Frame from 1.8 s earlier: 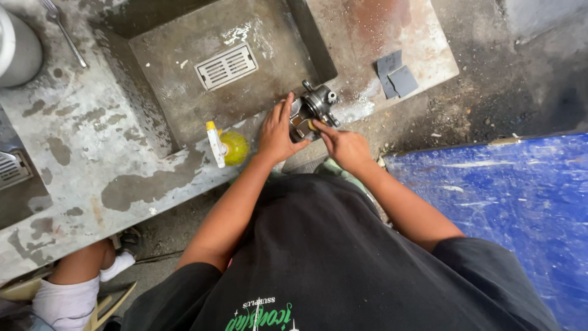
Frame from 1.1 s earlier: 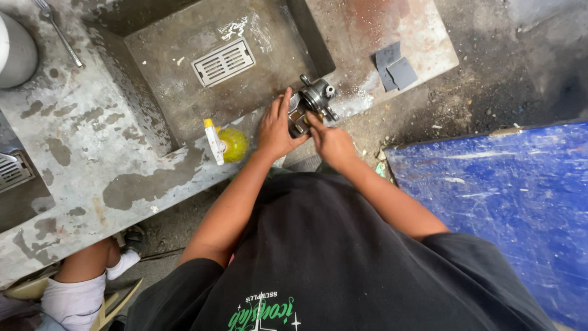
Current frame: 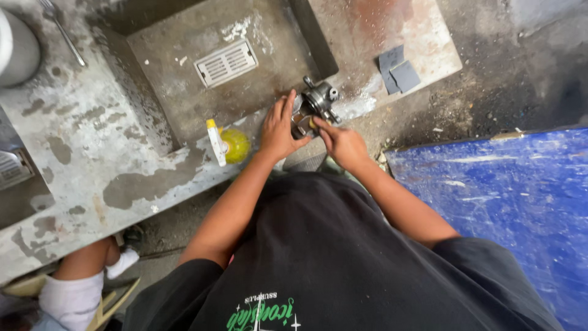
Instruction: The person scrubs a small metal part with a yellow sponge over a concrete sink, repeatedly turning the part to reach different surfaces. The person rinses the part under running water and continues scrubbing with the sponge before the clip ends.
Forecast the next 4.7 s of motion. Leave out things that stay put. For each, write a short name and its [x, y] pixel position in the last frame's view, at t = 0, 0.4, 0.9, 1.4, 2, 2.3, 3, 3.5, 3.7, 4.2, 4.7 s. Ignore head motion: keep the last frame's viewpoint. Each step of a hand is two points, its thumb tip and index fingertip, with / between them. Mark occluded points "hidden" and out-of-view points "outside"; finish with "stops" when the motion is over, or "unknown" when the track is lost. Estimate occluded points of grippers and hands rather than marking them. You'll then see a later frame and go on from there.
yellow sanding sponge: [314, 124] [309, 124] [315, 125] [311, 111] [317, 124] [316, 123] [322, 122] [312, 121] [313, 120] [319, 123] [316, 119]

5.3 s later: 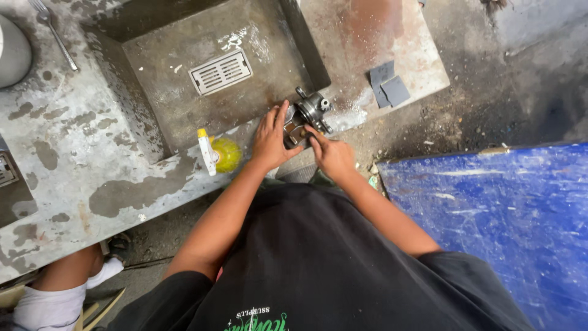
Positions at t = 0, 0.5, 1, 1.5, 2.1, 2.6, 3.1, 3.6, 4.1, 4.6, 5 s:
yellow sanding sponge: [310, 131] [303, 143] [305, 132] [313, 137] [306, 140] [302, 130] [305, 130] [307, 132] [306, 138] [312, 131] [315, 132]

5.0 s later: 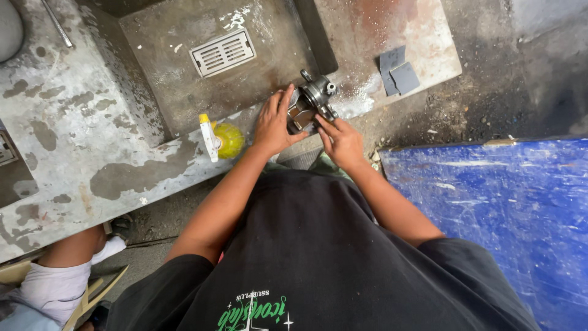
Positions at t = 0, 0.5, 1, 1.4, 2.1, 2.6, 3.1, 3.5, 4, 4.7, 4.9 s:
yellow sanding sponge: [321, 121] [310, 120] [313, 118] [307, 121] [315, 118] [310, 124] [311, 119] [307, 117] [308, 125] [296, 120] [302, 120]
right hand: [318, 131]/[316, 116] [311, 131]/[307, 116] [309, 134]/[305, 121] [313, 130]/[308, 119] [312, 130]/[308, 117] [309, 136]/[306, 120] [313, 130]/[311, 112] [304, 131]/[299, 112] [311, 130]/[312, 147] [305, 126]/[306, 148] [305, 125]/[307, 149]

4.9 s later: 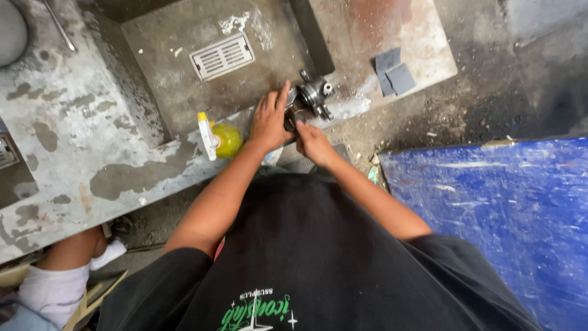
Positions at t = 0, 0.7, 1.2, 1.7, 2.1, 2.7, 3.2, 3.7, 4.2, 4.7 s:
right hand: [302, 124]/[304, 148] [303, 127]/[304, 153] [303, 125]/[303, 146] [298, 130]/[293, 120] [302, 128]/[298, 141] [302, 127]/[297, 139] [300, 124]/[296, 138] [303, 128]/[297, 140] [302, 125]/[299, 139] [303, 131]/[299, 144]

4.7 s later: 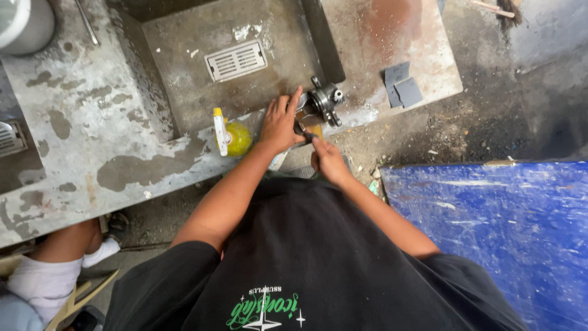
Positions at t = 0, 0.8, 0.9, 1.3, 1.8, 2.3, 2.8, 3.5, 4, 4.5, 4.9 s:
yellow sanding sponge: [313, 133] [310, 126] [309, 124] [310, 126] [309, 122] [310, 122] [313, 126] [314, 126] [311, 121] stops
right hand: [315, 137]/[309, 150] [312, 130]/[304, 137] [312, 131]/[303, 125] [311, 130]/[302, 125] [311, 128]/[308, 140] [312, 129]/[304, 139] [314, 131]/[305, 135] [314, 130]/[307, 134] [314, 126]/[308, 137] [312, 126]/[303, 133] [313, 123]/[307, 136]

